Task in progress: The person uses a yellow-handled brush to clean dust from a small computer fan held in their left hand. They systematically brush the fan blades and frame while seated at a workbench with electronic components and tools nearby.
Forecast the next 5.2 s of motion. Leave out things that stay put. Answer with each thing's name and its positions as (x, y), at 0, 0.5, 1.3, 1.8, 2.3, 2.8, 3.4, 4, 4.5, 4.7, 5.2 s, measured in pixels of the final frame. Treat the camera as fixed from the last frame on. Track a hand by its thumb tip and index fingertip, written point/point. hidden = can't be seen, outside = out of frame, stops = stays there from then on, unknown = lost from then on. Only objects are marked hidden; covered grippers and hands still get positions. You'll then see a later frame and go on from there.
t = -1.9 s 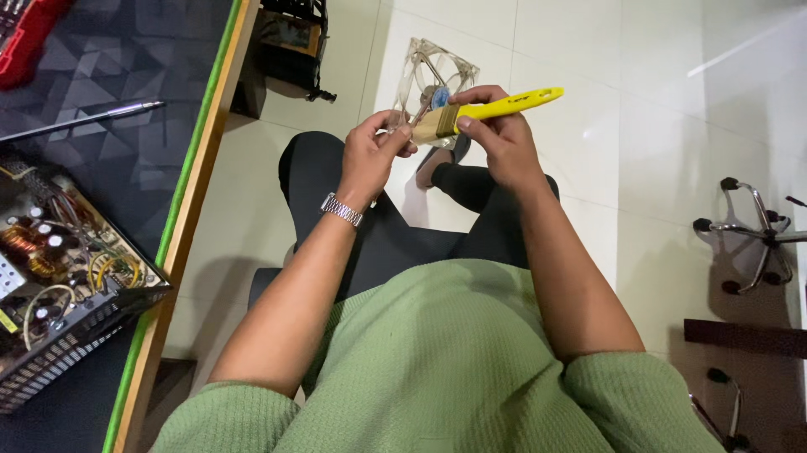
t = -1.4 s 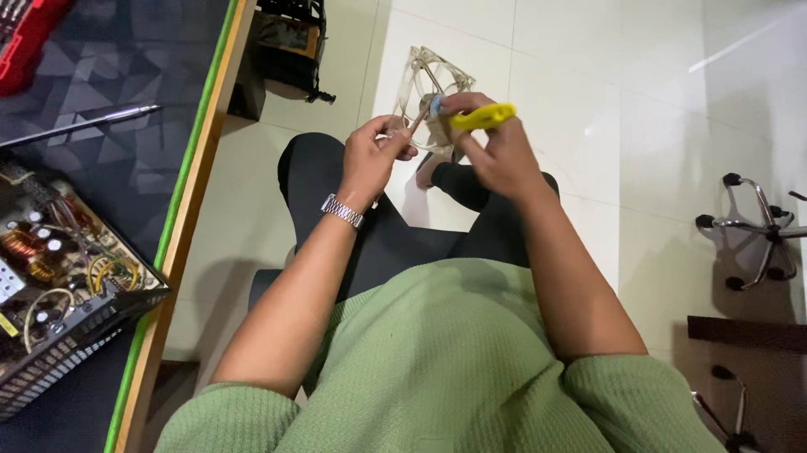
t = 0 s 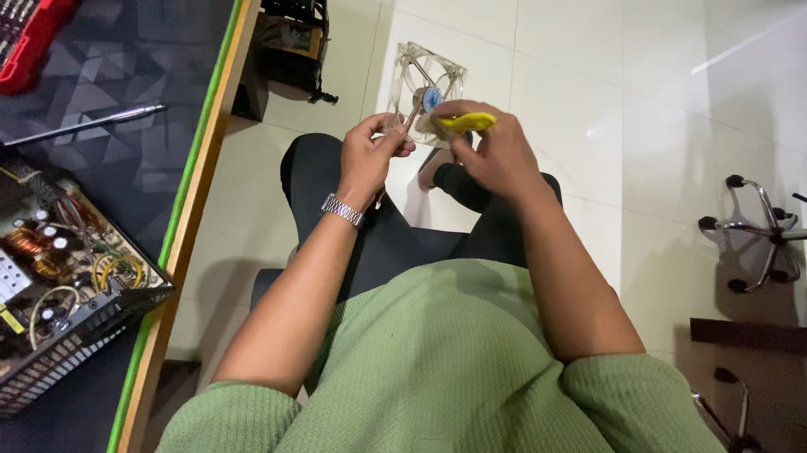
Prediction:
yellow-handled paintbrush: (459, 123) (451, 130) (461, 123) (463, 126) (465, 127) (466, 121) (457, 125) (458, 126) (453, 126) (439, 136) (453, 119)
right hand: (444, 140)/(429, 120) (435, 146)/(423, 128) (445, 139)/(430, 115) (449, 142)/(436, 122) (447, 134)/(439, 115) (451, 132)/(437, 113) (447, 139)/(435, 120) (453, 139)/(441, 119) (445, 139)/(436, 118) (441, 145)/(429, 126) (437, 135)/(441, 135)

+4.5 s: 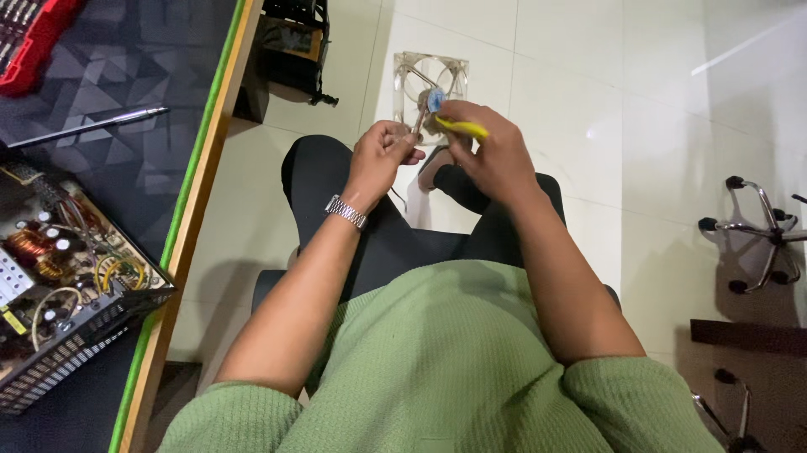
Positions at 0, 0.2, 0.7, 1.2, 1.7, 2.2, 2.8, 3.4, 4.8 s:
clear plastic computer fan: (430, 99) (430, 103) (428, 104) (412, 95) (415, 83) (417, 88) (421, 90) (418, 90) (425, 95)
yellow-handled paintbrush: (455, 126) (442, 136) (455, 119) (472, 107) (459, 109) (479, 116) (483, 112) (478, 116) (454, 125)
left hand: (408, 137)/(406, 132) (405, 136)/(402, 131) (401, 139)/(400, 133) (395, 130)/(394, 126) (397, 124)/(395, 121) (393, 129)/(390, 122) (396, 129)/(394, 119) (394, 128)/(394, 118) (401, 133)/(401, 129)
right hand: (447, 139)/(438, 117) (443, 145)/(431, 126) (439, 135)/(443, 134) (451, 127)/(454, 114) (454, 123)/(453, 113) (468, 128)/(467, 114) (470, 128)/(468, 110) (467, 130)/(466, 113) (453, 139)/(451, 131)

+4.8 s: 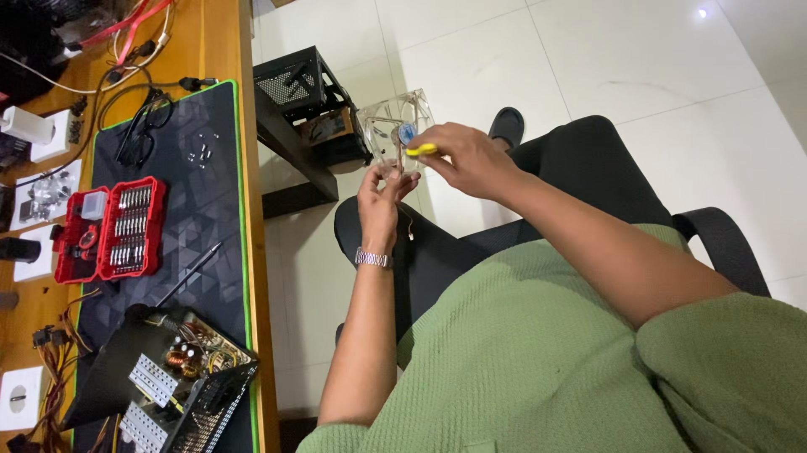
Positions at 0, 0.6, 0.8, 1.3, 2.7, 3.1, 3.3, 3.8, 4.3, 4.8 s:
clear plastic computer fan: (400, 132) (405, 133) (404, 135) (404, 135) (390, 125) (425, 122) (439, 113) (424, 120) (427, 113) (426, 120)
yellow-handled paintbrush: (419, 150) (419, 150) (429, 129) (431, 130) (476, 128) (485, 134) (494, 128) stops
left hand: (396, 173)/(396, 169) (400, 173)/(400, 168) (398, 175)/(400, 171) (400, 173)/(398, 160) (402, 173)/(385, 160) (410, 180)/(409, 162) (386, 170)/(360, 151) (374, 181)/(354, 159) (313, 181)/(352, 154) (316, 178)/(356, 152)
right hand: (425, 160)/(420, 155) (424, 161)/(426, 160) (422, 154)/(430, 154) (428, 146)/(427, 139) (463, 127)/(462, 124) (449, 120)/(467, 133) (466, 111)/(479, 127) (457, 116)/(465, 131) (463, 108)/(458, 125) (463, 113)/(455, 130)

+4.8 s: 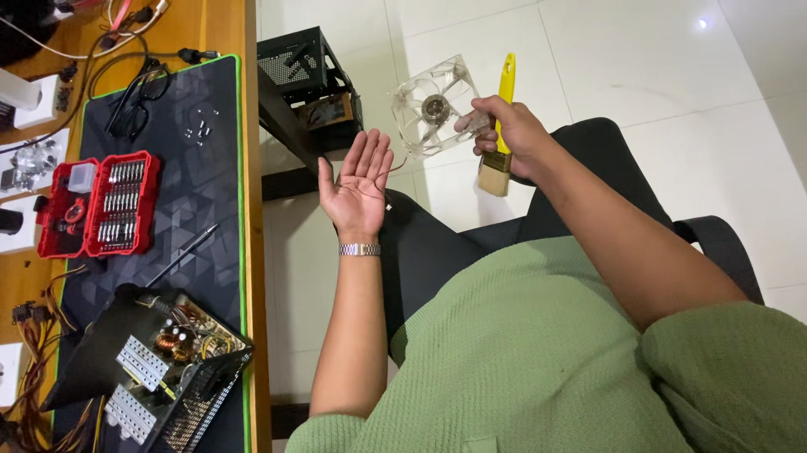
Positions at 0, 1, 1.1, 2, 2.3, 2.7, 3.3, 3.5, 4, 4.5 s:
clear plastic computer fan: (436, 108) (405, 117) (405, 118) (409, 117) (417, 126) (424, 129) (430, 133) (428, 131) (424, 127) (419, 129)
yellow-handled paintbrush: (502, 126) (509, 90) (502, 87) (444, 133) (447, 126) (454, 116) (466, 106) (464, 113) (466, 114) (443, 139)
left hand: (319, 161)/(362, 137) (399, 164)/(384, 144) (400, 164)/(384, 142) (407, 164)/(387, 142) (417, 169)/(400, 147) (422, 171)/(408, 148) (423, 175)/(410, 148) (423, 174)/(410, 148) (418, 172)/(404, 151) (419, 172)/(402, 147)
right hand: (474, 103)/(464, 121) (499, 50)/(471, 90) (501, 41)/(467, 91) (423, 145)/(412, 128) (431, 132)/(419, 118) (439, 115)/(430, 102) (436, 126)/(426, 109) (439, 130)/(428, 114) (434, 127)/(429, 110) (424, 150)/(413, 134)

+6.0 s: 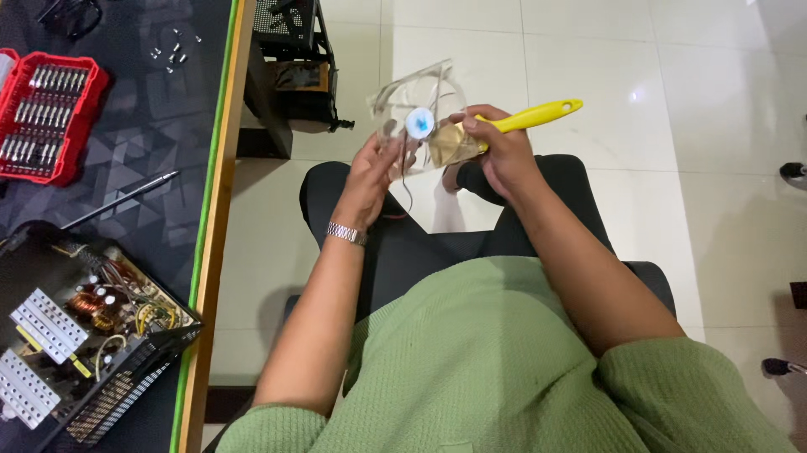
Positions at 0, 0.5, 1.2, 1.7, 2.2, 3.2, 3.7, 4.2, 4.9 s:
clear plastic computer fan: (419, 121) (398, 124) (407, 129) (408, 132) (406, 139) (392, 134) (397, 137) (401, 137) (407, 139)
yellow-handled paintbrush: (503, 127) (511, 117) (473, 133) (474, 129) (475, 126) (447, 157) (448, 158) (444, 156) (452, 148)
left hand: (414, 158)/(383, 124) (385, 141)/(376, 123) (396, 144)/(384, 122) (396, 147)/(385, 131) (398, 149)/(387, 131) (386, 145)/(372, 129) (393, 148)/(378, 128) (398, 151)/(380, 127) (407, 151)/(388, 125)
right hand: (468, 121)/(464, 115) (468, 119)/(469, 98) (446, 130)/(442, 107) (443, 135)/(437, 118) (446, 123)/(443, 94) (423, 162)/(414, 133) (426, 160)/(416, 137) (424, 158)/(411, 138) (431, 152)/(427, 129)

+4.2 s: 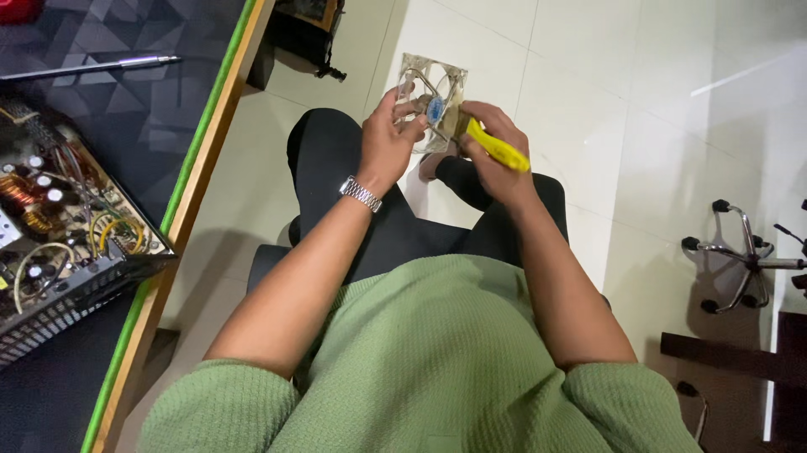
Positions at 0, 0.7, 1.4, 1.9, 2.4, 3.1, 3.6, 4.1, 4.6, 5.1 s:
clear plastic computer fan: (430, 107) (436, 111) (438, 110) (436, 112) (430, 107) (433, 109) (432, 101) (406, 77) (412, 77) (418, 76)
yellow-handled paintbrush: (487, 141) (492, 135) (499, 130) (498, 132) (509, 125) (495, 130) (511, 123) (524, 114) (482, 133) (483, 132)
left hand: (422, 120)/(411, 88) (433, 123)/(420, 89) (437, 125)/(423, 88) (436, 124)/(422, 87) (425, 115)/(413, 80) (431, 121)/(423, 89) (427, 112)/(412, 76) (409, 99)/(382, 65) stops
right hand: (465, 136)/(459, 111) (470, 132)/(474, 107) (478, 130)/(479, 115) (473, 129)/(475, 114) (484, 123)/(481, 112) (477, 126)/(475, 110) (492, 116)/(488, 101) (501, 109)/(494, 101) (471, 123)/(471, 108) (462, 122)/(460, 117)

